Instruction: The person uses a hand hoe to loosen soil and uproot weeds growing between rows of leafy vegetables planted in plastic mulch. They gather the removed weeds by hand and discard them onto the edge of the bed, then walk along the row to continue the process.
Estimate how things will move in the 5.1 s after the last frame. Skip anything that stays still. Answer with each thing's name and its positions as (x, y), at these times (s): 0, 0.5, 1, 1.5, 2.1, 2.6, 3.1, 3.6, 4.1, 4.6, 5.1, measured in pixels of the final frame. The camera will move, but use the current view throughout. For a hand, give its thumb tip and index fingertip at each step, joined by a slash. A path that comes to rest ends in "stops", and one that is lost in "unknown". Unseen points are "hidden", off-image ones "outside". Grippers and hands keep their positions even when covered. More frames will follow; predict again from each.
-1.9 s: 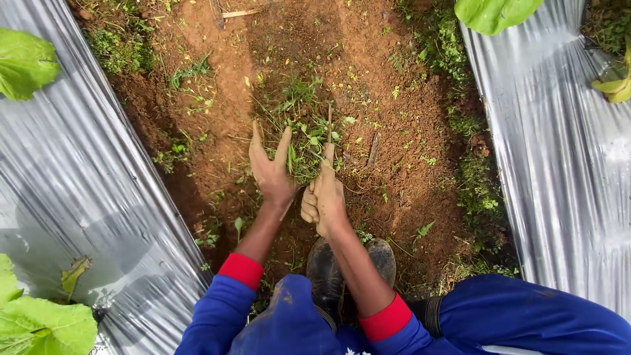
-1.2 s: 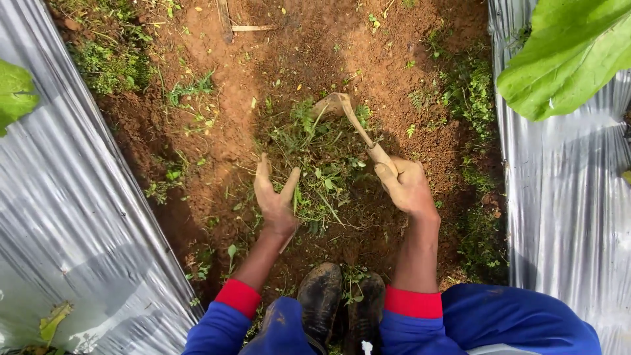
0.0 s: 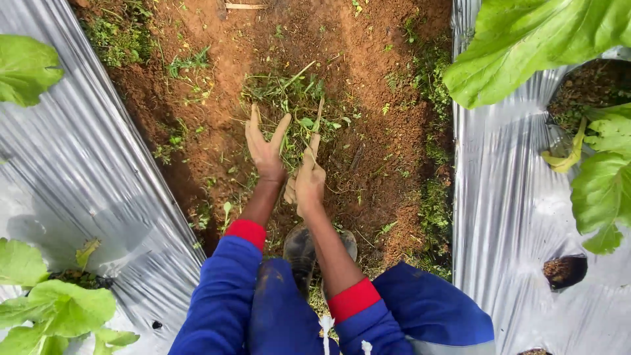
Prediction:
hand hoe with wooden handle: (317, 126) outside hidden hidden hidden hidden hidden hidden hidden hidden hidden
clump of uprooted weeds and soil: (294, 118) (273, 326) hidden hidden hidden hidden hidden hidden hidden hidden hidden
left hand: (266, 131)/(292, 112) outside/(273, 294) unknown
right hand: (308, 151)/(295, 174) outside unknown

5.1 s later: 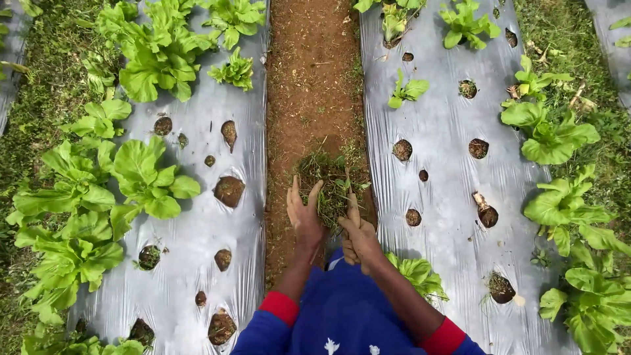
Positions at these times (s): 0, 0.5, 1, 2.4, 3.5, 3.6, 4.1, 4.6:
hand hoe with wooden handle: (350, 187) (331, 14) outside outside outside outside outside outside
clump of uprooted weeds and soil: (327, 182) (313, 37) outside outside outside outside outside outside
left hand: (304, 215)/(319, 180) (305, 93)/(307, 52) outside outside outside outside outside outside
right hand: (338, 215)/(344, 233) (320, 33)/(327, 51) outside outside outside outside outside outside

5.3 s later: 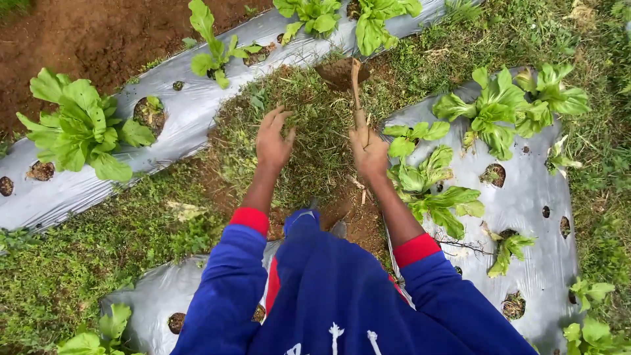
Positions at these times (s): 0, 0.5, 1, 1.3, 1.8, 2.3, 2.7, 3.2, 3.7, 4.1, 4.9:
hand hoe with wooden handle: (355, 91) (361, 125) (454, 232) outside outside outside outside outside outside outside outside
left hand: (291, 131)/(290, 114) (342, 104)/(333, 93) (431, 206)/(420, 196) (451, 309)/(447, 281) outside (389, 319)/(390, 308) outside outside outside outside outside
right hand: (346, 135)/(353, 141) (352, 165)/(337, 182) (422, 254)/(394, 254) outside/(419, 354) outside outside outside outside outside outside outside

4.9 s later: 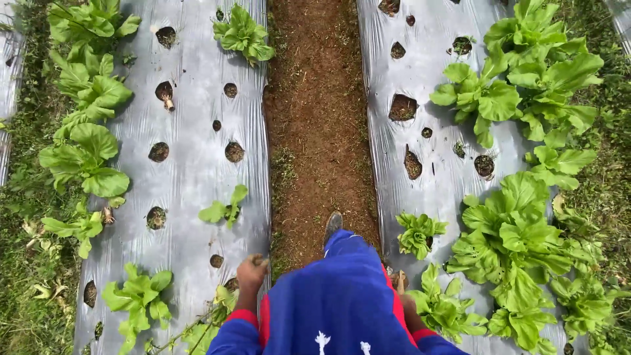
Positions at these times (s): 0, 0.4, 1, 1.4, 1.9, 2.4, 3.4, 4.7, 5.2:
hand hoe with wooden handle: (399, 281) (396, 91) (399, 104) (388, 47) outside outside outside outside outside
left hand: (271, 262)/(264, 258) (278, 165)/(274, 162) (254, 29)/(251, 25) (275, 8)/(268, 8) outside outside outside outside outside
right hand: (387, 284)/(391, 295) (384, 106)/(393, 121) (388, 105)/(396, 123) (376, 46)/(388, 61) outside outside outside outside outside

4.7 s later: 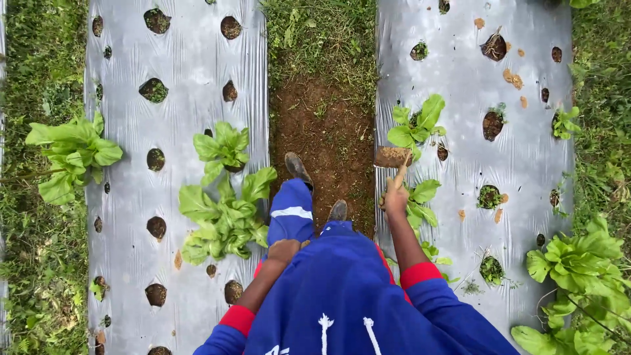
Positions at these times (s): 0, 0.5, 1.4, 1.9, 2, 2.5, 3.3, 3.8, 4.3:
hand hoe with wooden handle: (403, 166) (374, 114) (350, 26) (345, 5) (345, 4) (336, 67) (358, 59) (341, 89) (284, 43)
bunch of green grass and leafy weeds: hidden hidden hidden hidden hidden (332, 44) (334, 76) (328, 95) (322, 98)
left hand: (297, 244)/(299, 250) (291, 189)/(276, 196) (324, 126)/(329, 112) (317, 81)/(316, 80) (314, 85)/(315, 88) (335, 39)/(331, 38) (321, 96)/(320, 82) (320, 105)/(324, 90) (321, 108)/(322, 94)
right hand: (390, 176)/(388, 180) (359, 122)/(358, 131) (338, 40)/(335, 45) (341, 5)/(337, 17) (340, 7)/(338, 13) (327, 78)/(328, 85) (350, 68)/(345, 74) (328, 102)/(338, 98) (295, 56)/(301, 59)

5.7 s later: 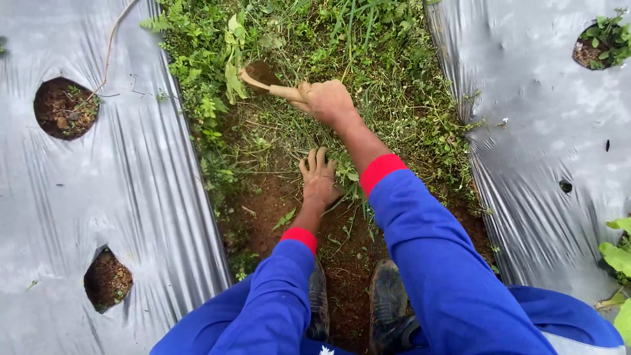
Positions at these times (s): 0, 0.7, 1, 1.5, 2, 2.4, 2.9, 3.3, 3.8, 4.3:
hand hoe with wooden handle: (268, 87) (374, 157) (362, 96) (335, 101) (379, 156) (431, 118) (393, 164) (417, 129) (383, 203) (474, 166)
bunch of green grass and leafy weeds: (343, 176) (351, 176) (347, 179) (353, 183) (359, 184) (366, 190) (360, 189) (359, 193) (360, 202) (367, 208)
left hand: (340, 193)/(335, 160) (338, 193)/(340, 148) (336, 183)/(340, 168) (330, 179)/(339, 160) (342, 190)/(354, 154) (347, 199)/(357, 165) (334, 179)/(358, 171) (336, 177)/(360, 169) (338, 184)/(357, 181) (344, 193)/(367, 184)
right hand: (292, 104)/(307, 93) (367, 195)/(368, 206) (359, 130)/(349, 144) (346, 134)/(355, 145) (374, 186)/(372, 202) (411, 146)/(398, 156) (376, 203)/(384, 191) (401, 145)/(385, 156) (365, 224)/(379, 213) (427, 209)/(413, 210)

